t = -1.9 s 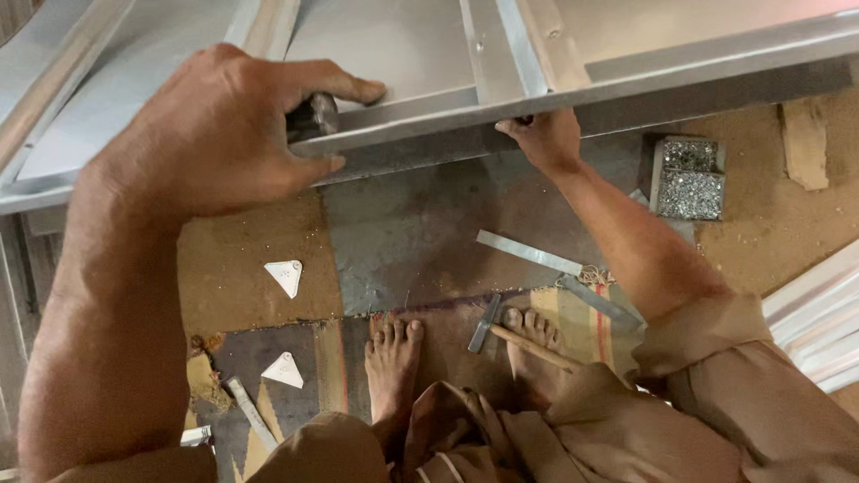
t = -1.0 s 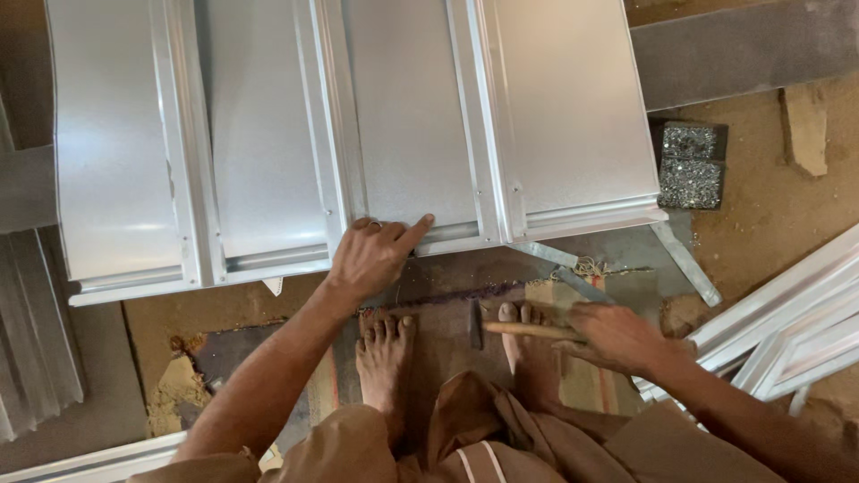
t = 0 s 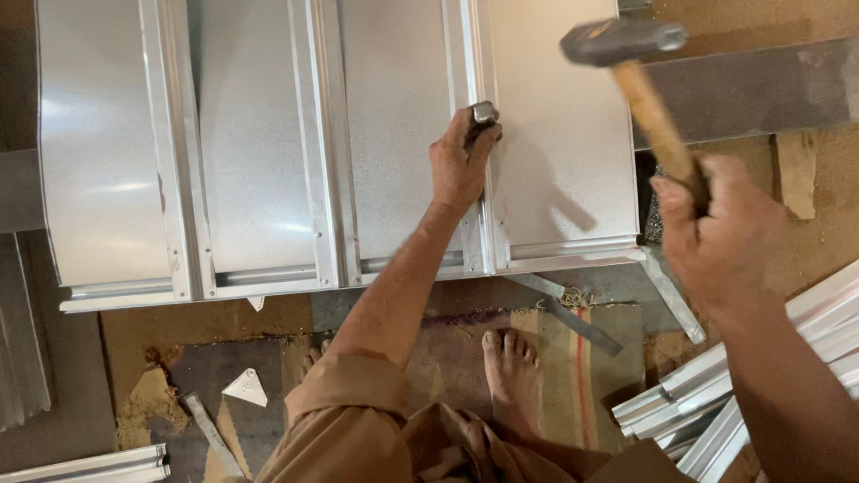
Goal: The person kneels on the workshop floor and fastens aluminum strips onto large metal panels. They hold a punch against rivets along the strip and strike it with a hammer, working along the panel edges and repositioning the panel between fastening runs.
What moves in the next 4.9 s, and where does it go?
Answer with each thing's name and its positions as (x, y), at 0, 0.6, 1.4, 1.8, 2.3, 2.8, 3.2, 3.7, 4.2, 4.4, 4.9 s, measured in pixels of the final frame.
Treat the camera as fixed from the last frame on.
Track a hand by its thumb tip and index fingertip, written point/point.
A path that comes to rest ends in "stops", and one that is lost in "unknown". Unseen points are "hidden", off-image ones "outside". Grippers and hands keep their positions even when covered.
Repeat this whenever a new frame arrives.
large ribbed metal panel: (336, 145) (336, 145) (336, 145) (336, 145) (332, 71) (495, 127) (334, 154) stops
wooden-handled hammer: (651, 114) (745, 108) (542, 315) (508, 381) (508, 381) (508, 381) (507, 368) (532, 203) (512, 166) (549, 127) (530, 155)
steel rivet punch: (481, 123) (487, 126) (467, 160) (459, 160) (440, 162) (425, 135) (419, 154) (415, 168) (413, 177) (452, 134) (446, 127)
left hand: (494, 129)/(487, 115) (496, 128)/(486, 113) (494, 164)/(476, 164) (430, 253)/(463, 232) (406, 190)/(466, 144) (389, 189)/(436, 144) (434, 256)/(461, 239) (435, 256)/(462, 241) (430, 156)/(434, 168) (463, 135)/(456, 124) (450, 130)/(447, 123)
right hand: (655, 182)/(674, 183) (647, 188)/(648, 191) (579, 345)/(591, 349) (556, 341)/(543, 341) (472, 164)/(473, 138) (458, 139)/(472, 116) (535, 390)/(559, 380) (563, 256)/(573, 252) (546, 206)/(560, 209) (591, 189)/(596, 195) (579, 216)/(592, 224)

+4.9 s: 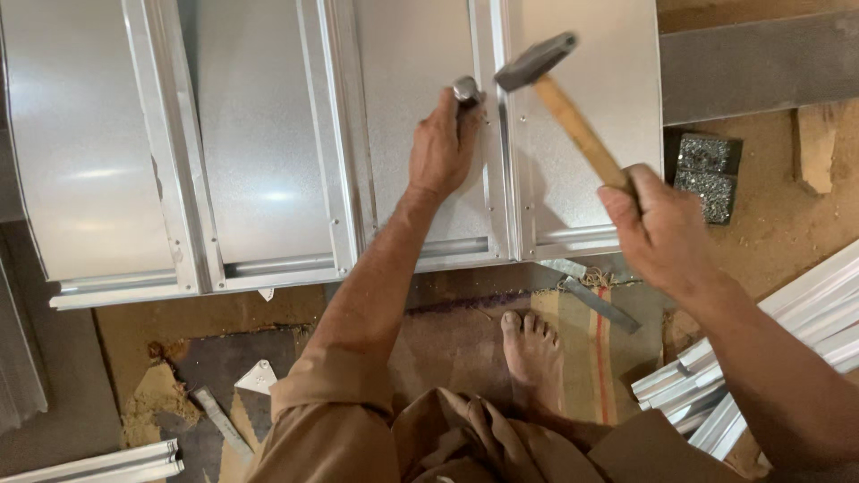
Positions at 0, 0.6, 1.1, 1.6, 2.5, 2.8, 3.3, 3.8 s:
large ribbed metal panel: (342, 137) (342, 137) (342, 137) (470, 141) (465, 155) stops
wooden-handled hammer: (577, 127) (518, 323) (518, 337) (521, 333) (514, 343) (530, 322) (548, 143) (729, 150)
steel rivet punch: (464, 99) (354, 126) (439, 140) hidden hidden hidden (432, 97) (472, 118)
left hand: (470, 103)/(466, 95) (383, 117)/(360, 108) (467, 143)/(434, 85) (429, 233)/(453, 216) (438, 244)/(456, 226) (440, 260)/(455, 233) (440, 98)/(436, 79) (484, 123)/(473, 105)
right hand: (616, 192)/(624, 200) (552, 347)/(571, 356) (553, 315)/(540, 310) (526, 265)/(522, 262) (549, 364)/(555, 344) (570, 338)/(574, 323) (578, 192)/(592, 187) (675, 181)/(671, 181)

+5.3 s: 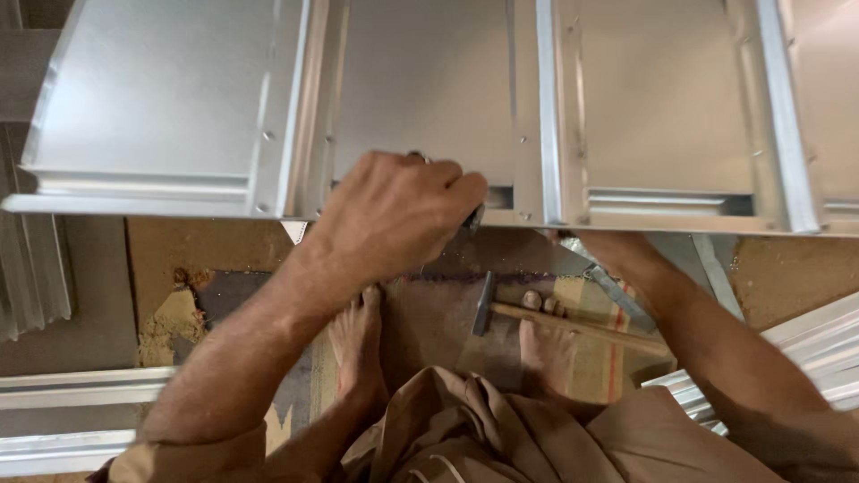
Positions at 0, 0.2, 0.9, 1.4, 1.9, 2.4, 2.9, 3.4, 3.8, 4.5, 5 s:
large ribbed metal panel: (456, 107) (529, 76) (495, 111) (495, 111) (495, 111) (495, 111) (495, 111) (495, 111) (409, 114) (405, 120) (405, 120)
wooden-handled hammer: (550, 321) (550, 321) (534, 314) (555, 141) (708, 190) (649, 182) (504, 321) (512, 337) (449, 321) (498, 313) (459, 231)
steel rivet punch: (474, 216) (482, 134) (461, 247) (456, 241) (498, 80) (458, 44) (399, 127) (360, 217) (369, 198) (379, 245) (371, 227)
left hand: (436, 184)/(444, 189) (441, 109)/(454, 99) (445, 228)/(446, 228) (467, 245)/(446, 234) (500, 87)/(494, 79) (470, 54)/(470, 53) (421, 149)/(400, 154) (348, 203)/(358, 188) (327, 165)/(329, 163) (370, 221)/(372, 213) (383, 224)/(375, 216)
right hand: (554, 204)/(552, 204) (519, 95)/(521, 89) (577, 343)/(582, 327) (585, 202)/(602, 194) (794, 138)/(748, 171) (708, 189)/(683, 188) (551, 356)/(566, 358) (604, 333)/(602, 334) (443, 182)/(446, 181) (522, 305)/(535, 293) (501, 265)/(514, 260)

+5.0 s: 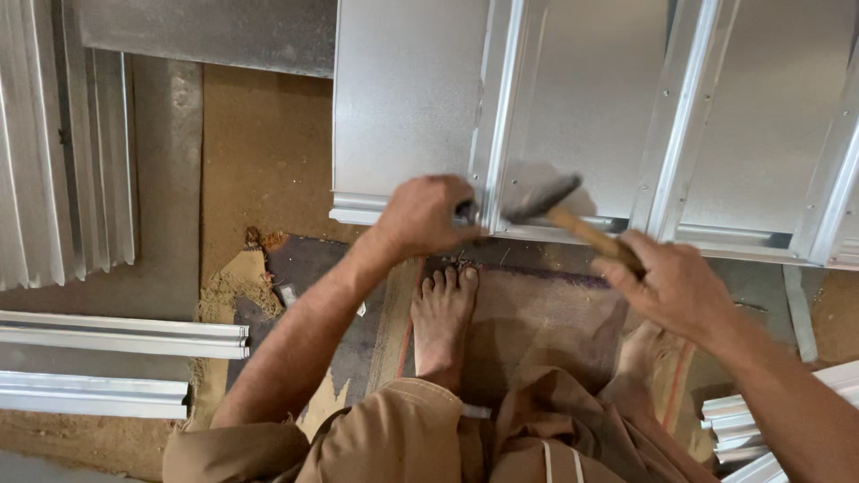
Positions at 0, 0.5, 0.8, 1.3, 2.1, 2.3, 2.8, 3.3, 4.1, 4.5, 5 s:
large ribbed metal panel: (604, 123) (604, 123) (604, 123) (604, 123) (637, 108) (603, 101) (685, 43) (596, 105) stops
wooden-handled hammer: (580, 228) (656, 60) (633, 81) (591, 115) (595, 334) (595, 334) (595, 334) (595, 334) (576, 104) (555, 74) (567, 89)
steel rivet punch: (464, 211) (520, 52) (533, 68) (478, 21) (474, 222) (537, 193) (630, 138) (473, 237) (470, 230) (452, 32) (497, 66)
left hand: (479, 209)/(469, 199) (530, 66)/(525, 50) (537, 76)/(531, 52) (480, 24)/(485, 18) (452, 202)/(460, 200) (480, 160)/(494, 153) (516, 69)/(523, 97) (458, 218)/(464, 218) (483, 237)/(463, 219) (466, 40)/(465, 22) (507, 66)/(500, 51)
right hand: (602, 267)/(611, 263) (663, 120)/(678, 133) (641, 133)/(657, 142) (612, 159)/(627, 173) (559, 288)/(556, 287) (533, 242)/(535, 242) (534, 52)/(526, 61) (588, 303)/(598, 304) (582, 145)/(591, 129) (576, 112)/(588, 96) (591, 127)/(611, 136)

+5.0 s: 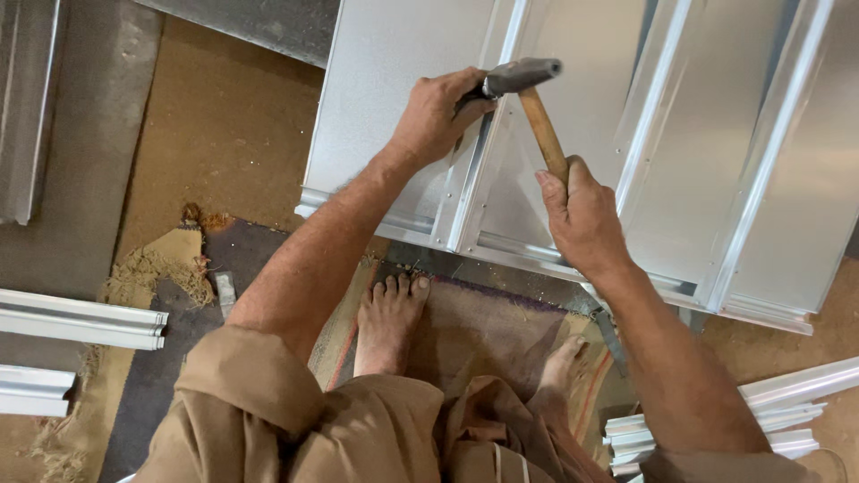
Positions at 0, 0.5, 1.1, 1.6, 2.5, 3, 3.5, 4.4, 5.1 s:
large ribbed metal panel: (584, 145) (584, 145) (609, 169) (696, 217) (627, 191) (611, 197) outside (801, 219) (545, 176)
wooden-handled hammer: (541, 127) (514, 152) (554, 389) (572, 389) (572, 389) (572, 389) (572, 389) (572, 389) (544, 357)
steel rivet punch: (475, 93) (436, 35) (368, 222) (421, 225) hidden hidden hidden hidden hidden
left hand: (484, 94)/(479, 79) (445, 30)/(445, 32) (369, 233)/(354, 216) (457, 245)/(450, 208) (534, 318)/(558, 288) (517, 300)/(556, 294) (675, 334)/(730, 297) (694, 311)/(759, 293) (520, 311)/(557, 306)
right hand: (555, 163)/(568, 175) (521, 196)/(533, 214) (540, 395)/(539, 400) (798, 430)/(788, 455) (593, 373)/(598, 385) (581, 366)/(571, 358) (640, 257)/(633, 255) (750, 190)/(732, 190) (536, 378)/(546, 372)

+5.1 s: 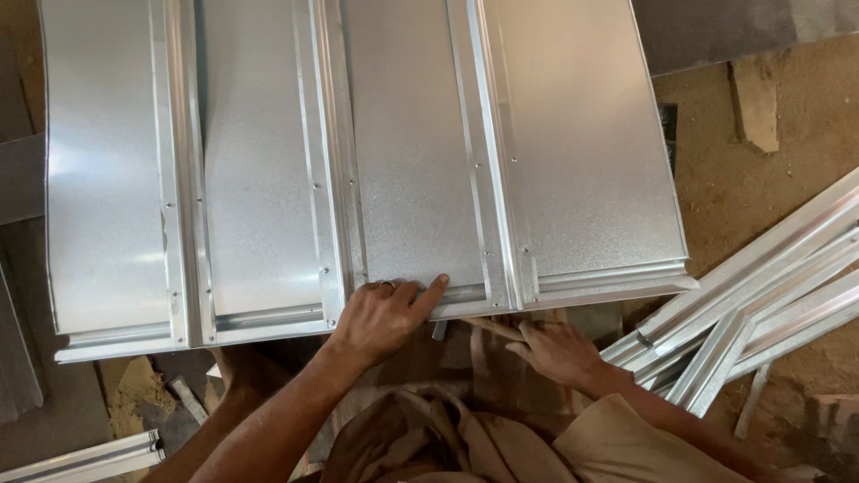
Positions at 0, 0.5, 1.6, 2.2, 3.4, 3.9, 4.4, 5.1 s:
large ribbed metal panel: (356, 164) (346, 166) (346, 166) (346, 166) (349, 170) (503, 54) (338, 179) (348, 182)
wooden-handled hammer: (494, 327) (517, 347) (663, 17) (672, 7) (476, 362) (476, 362) (476, 362) (516, 162)
steel rivet punch: hidden (429, 313) (496, 46) (454, 31) hidden (261, 87) hidden hidden
left hand: (410, 298)/(440, 276) (432, 307)/(443, 282) (506, 53)/(501, 53) (463, 28)/(466, 29) (388, 299)/(424, 279) (312, 214)/(369, 83) (397, 311)/(432, 290) (417, 320)/(429, 290)
right hand: (512, 350)/(531, 338) (546, 369)/(555, 361) (656, 98)/(652, 112) (673, 90)/(658, 110) (556, 275)/(545, 269) (484, 46)/(492, 50) (512, 304)/(532, 291) (568, 218)/(576, 216)

